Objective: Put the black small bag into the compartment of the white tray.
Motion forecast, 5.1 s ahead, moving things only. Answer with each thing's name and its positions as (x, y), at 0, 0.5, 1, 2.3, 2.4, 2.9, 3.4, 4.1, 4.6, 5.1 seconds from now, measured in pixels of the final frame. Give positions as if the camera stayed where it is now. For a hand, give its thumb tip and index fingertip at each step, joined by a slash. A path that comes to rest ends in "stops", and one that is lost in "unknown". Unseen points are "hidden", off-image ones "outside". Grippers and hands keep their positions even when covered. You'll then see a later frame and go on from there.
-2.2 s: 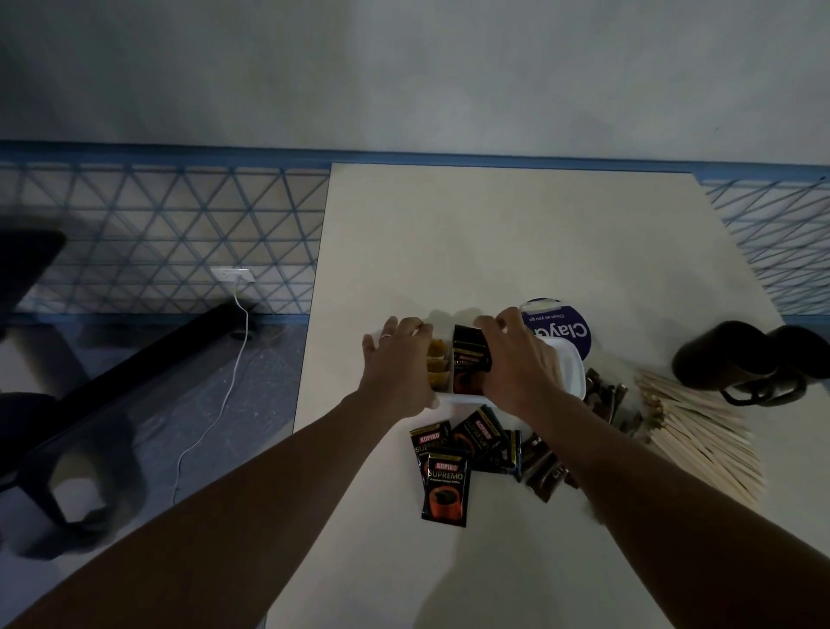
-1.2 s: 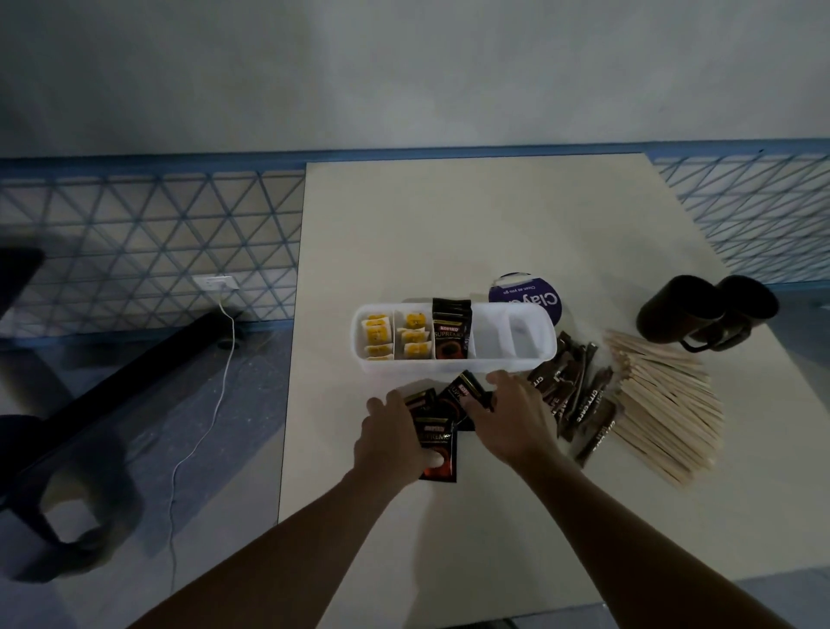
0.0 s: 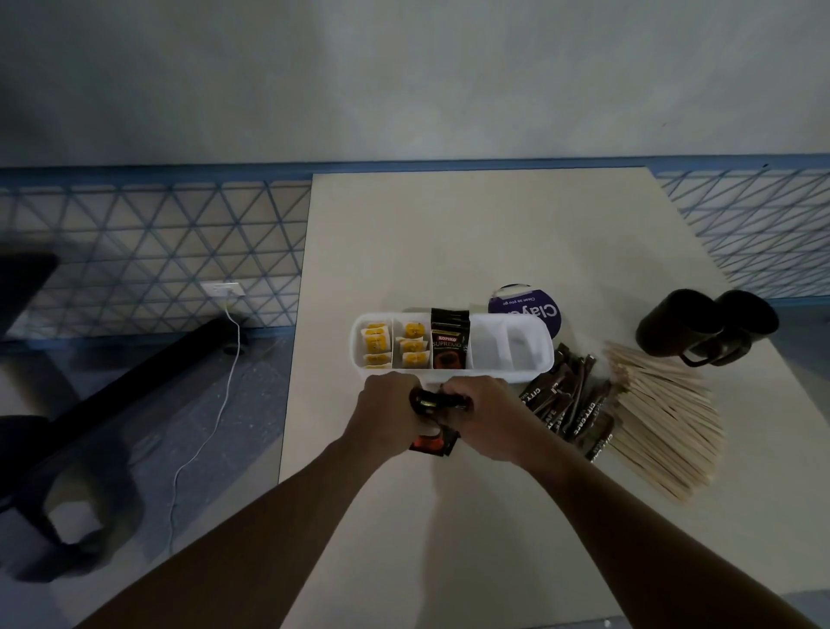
black coffee sachets: (438, 402) (445, 350) (449, 334) stops
black coffee sachets: (436, 441) (436, 441) (436, 441) (436, 441) (436, 441) (436, 441) (436, 441) (436, 441) (455, 412) (455, 394)
left hand: (437, 427)/(425, 405) (439, 364)/(438, 363) (438, 355)/(436, 351) (411, 381)/(396, 315) (411, 380)/(396, 314) (411, 380)/(396, 313) (411, 380)/(395, 311) (437, 404)/(428, 401) (448, 440)/(430, 397) (441, 419)/(440, 384)
right hand: (440, 411)/(434, 408) (462, 349)/(457, 343) (459, 352)/(459, 363) (470, 340)/(464, 335) (466, 334)/(461, 312) (459, 336)/(452, 321) (459, 338)/(455, 321) (484, 403)/(492, 395) (476, 419)/(485, 410) (484, 410)/(462, 382)

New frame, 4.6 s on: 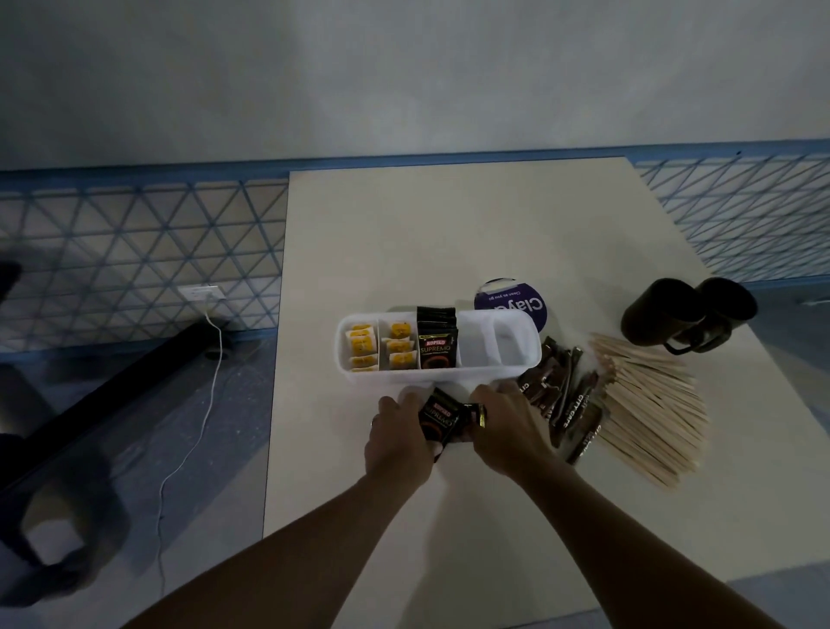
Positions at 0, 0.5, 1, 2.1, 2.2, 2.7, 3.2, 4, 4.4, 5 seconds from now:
black coffee sachets: (445, 416) (443, 399) (431, 365) (430, 339) (430, 339) (436, 336) (433, 352) (430, 344) stops
left hand: (439, 440)/(419, 397) (430, 419)/(428, 384) (432, 393)/(435, 385) (402, 377)/(370, 309) stops
right hand: (466, 417)/(474, 407) (474, 408)/(451, 381) (456, 361)/(455, 329) (447, 348)/(439, 334) (444, 347)/(439, 334) (439, 343)/(438, 310) (437, 338)/(429, 337) (447, 339)/(432, 333) (444, 332)/(430, 318) (443, 339)/(433, 327)

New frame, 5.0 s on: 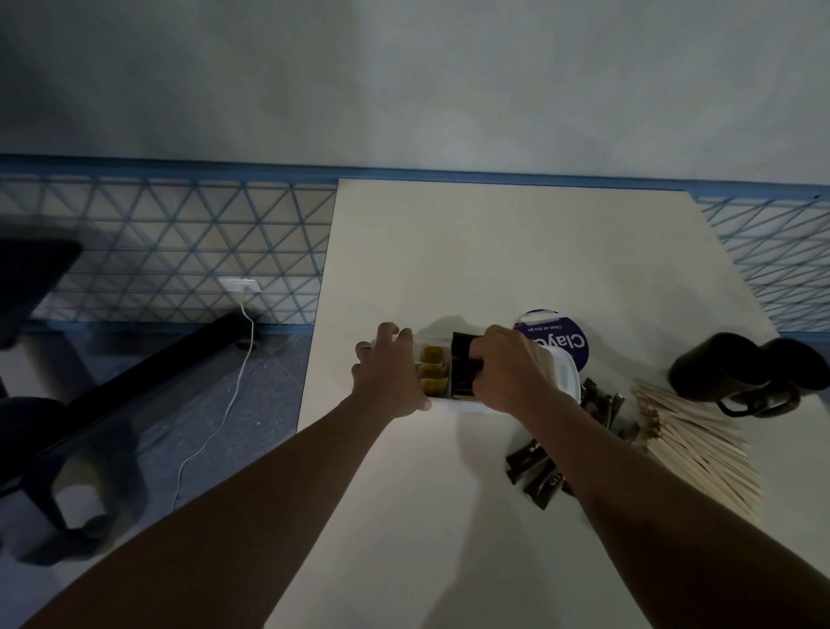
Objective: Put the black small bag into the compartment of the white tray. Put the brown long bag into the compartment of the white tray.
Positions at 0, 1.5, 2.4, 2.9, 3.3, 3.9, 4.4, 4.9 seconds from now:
brown stick packets: (533, 468) (533, 468) (533, 468) (533, 468) (533, 468) (576, 440) stops
brown stick packets: (625, 447) (625, 447) (625, 447) (625, 447) (625, 447) (645, 476) (643, 458) (627, 438)
left hand: (434, 405)/(408, 335) (434, 405)/(408, 335) (434, 404)/(408, 333) (435, 394)/(410, 330) (511, 420)/(507, 414) (546, 460)/(551, 426) (545, 456)/(536, 440) (563, 444)/(547, 429)
right hand: (479, 372)/(470, 357) (484, 370)/(471, 364) (473, 383)/(481, 326) (503, 402)/(537, 343) (608, 462)/(604, 453) (632, 496)/(641, 504) (629, 477)/(637, 474) (612, 453)/(613, 451)

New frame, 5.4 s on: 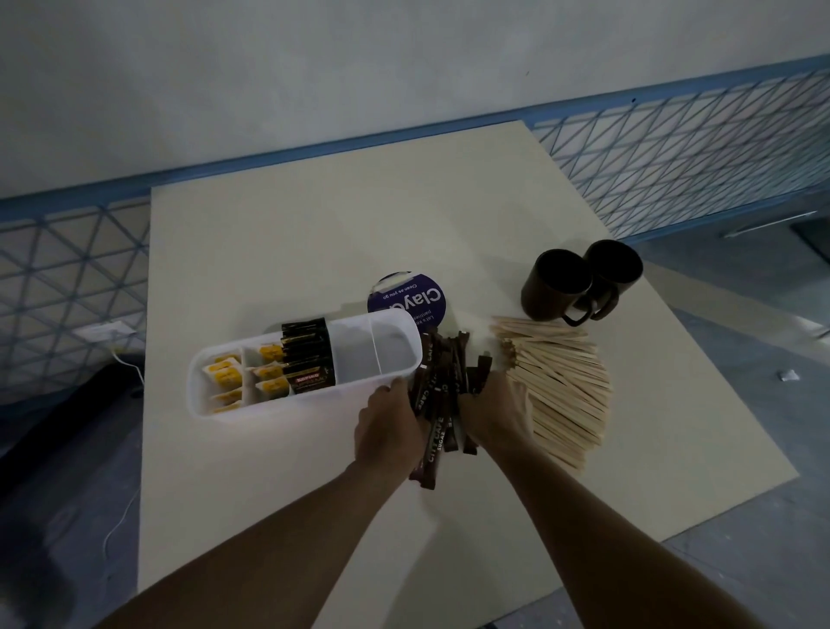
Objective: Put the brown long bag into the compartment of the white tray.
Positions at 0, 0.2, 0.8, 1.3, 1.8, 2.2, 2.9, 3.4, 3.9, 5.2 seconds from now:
brown stick packets: (425, 393) (425, 393) (425, 398) (416, 395) (364, 326) (337, 318) (331, 337) stops
brown stick packets: (476, 383) (478, 381) (466, 374) (479, 339) (404, 306) (369, 304) (345, 334) (361, 334) stops
brown stick packets: (433, 447) (433, 447) (433, 447) (433, 447) (433, 447) (433, 447) (433, 447) (433, 447) (429, 443) (446, 436)
brown stick packets: (462, 412) (462, 412) (462, 412) (462, 412) (462, 412) (462, 412) (462, 412) (462, 412) (467, 370) (471, 348)
left hand: (425, 408)/(411, 390) (429, 411)/(414, 397) (422, 409)/(411, 398) (424, 407)/(411, 430) (372, 335)/(373, 332) (348, 323)/(341, 325) (318, 322)/(311, 281) (386, 370)/(381, 360) (441, 437)/(412, 411) (446, 417)/(434, 410)
right hand: (466, 396)/(468, 398) (472, 391)/(472, 394) (464, 391)/(461, 394) (469, 338)/(463, 354) (392, 298)/(381, 305) (354, 307)/(342, 301) (348, 303)/(352, 285) (429, 296)/(422, 286) (475, 374)/(476, 374) (465, 359)/(462, 363)

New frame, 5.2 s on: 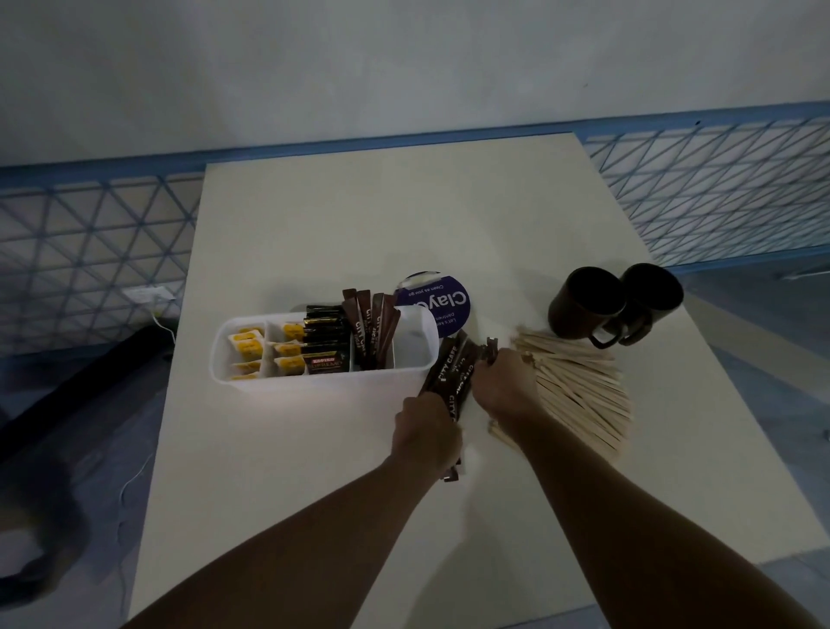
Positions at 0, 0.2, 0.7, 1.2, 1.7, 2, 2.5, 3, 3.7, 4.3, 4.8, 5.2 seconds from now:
brown stick packets: (453, 441) (449, 442) (422, 425) (358, 306) (337, 311) (337, 312) (343, 323) (345, 322) (355, 330) stops
brown stick packets: (489, 355) (479, 358) (482, 377) (424, 304) (367, 291) (358, 304) (349, 324) (362, 321) (367, 324) stops
brown stick packets: (463, 374) (463, 374) (463, 374) (463, 374) (463, 374) (463, 374) (463, 374) (463, 374) (463, 374) (461, 381) (477, 383) (491, 341)
left hand: (455, 421)/(444, 413) (444, 426)/(441, 419) (430, 432)/(424, 425) (381, 329)/(370, 322) (361, 322)/(354, 330) (353, 321)/(349, 307) (356, 323)/(333, 274) (352, 310)/(353, 286) (395, 300)/(392, 299) (433, 399)/(420, 401) (440, 390)/(432, 384) (420, 410)/(421, 414)
right hand: (482, 366)/(478, 369) (476, 382)/(474, 382) (479, 368)/(483, 373) (426, 291)/(412, 299) (363, 291)/(358, 286) (367, 304)/(365, 291) (378, 300)/(392, 261) (384, 315)/(378, 300) (450, 311)/(440, 294) (457, 373)/(470, 374) (465, 378)/(479, 378) (484, 336)/(483, 345)

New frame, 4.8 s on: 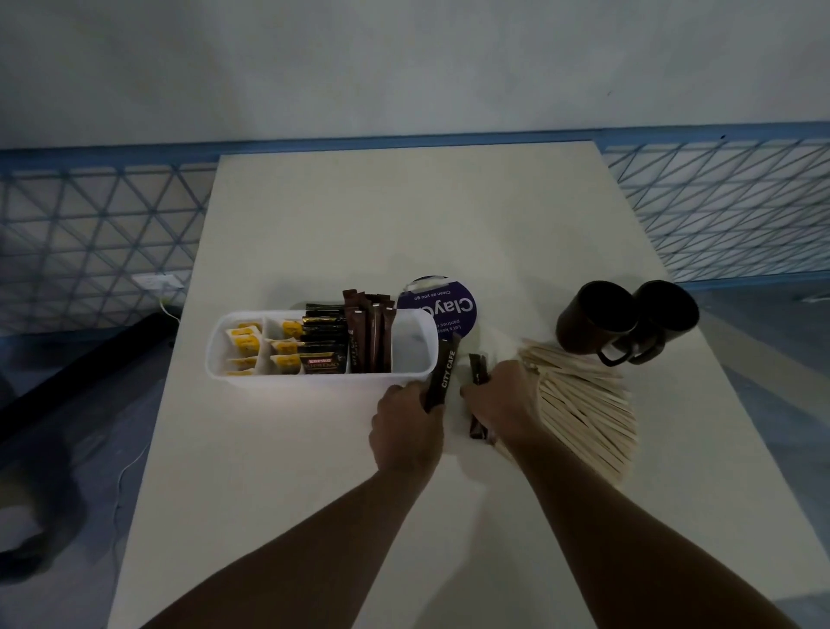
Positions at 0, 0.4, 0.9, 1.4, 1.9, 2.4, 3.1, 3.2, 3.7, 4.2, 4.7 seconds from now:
brown stick packets: (441, 374) (451, 373) (445, 397) (450, 405) (450, 424) (397, 372) (348, 309) (352, 310) (351, 323) stops
brown stick packets: (479, 394) (495, 352) (476, 355) (482, 377) (494, 398) (434, 336) (371, 307) (371, 310) (363, 320) stops
left hand: (440, 399)/(433, 392) (418, 418)/(419, 422) (421, 418)/(418, 413) (458, 390)/(441, 417) (461, 410)/(455, 421) (402, 356)/(407, 349) (354, 321)/(355, 308) (356, 322)/(357, 309) (340, 316)/(348, 293) (363, 304)/(361, 269) (355, 312)/(370, 296)
right hand: (467, 388)/(481, 388) (489, 346)/(487, 355) (467, 361)/(474, 367) (461, 387)/(464, 393) (464, 383)/(464, 398) (438, 301)/(423, 314) (377, 308)/(362, 307) (374, 317)/(361, 314) (375, 331)/(374, 306) (390, 318)/(384, 309) (391, 332)/(383, 340)

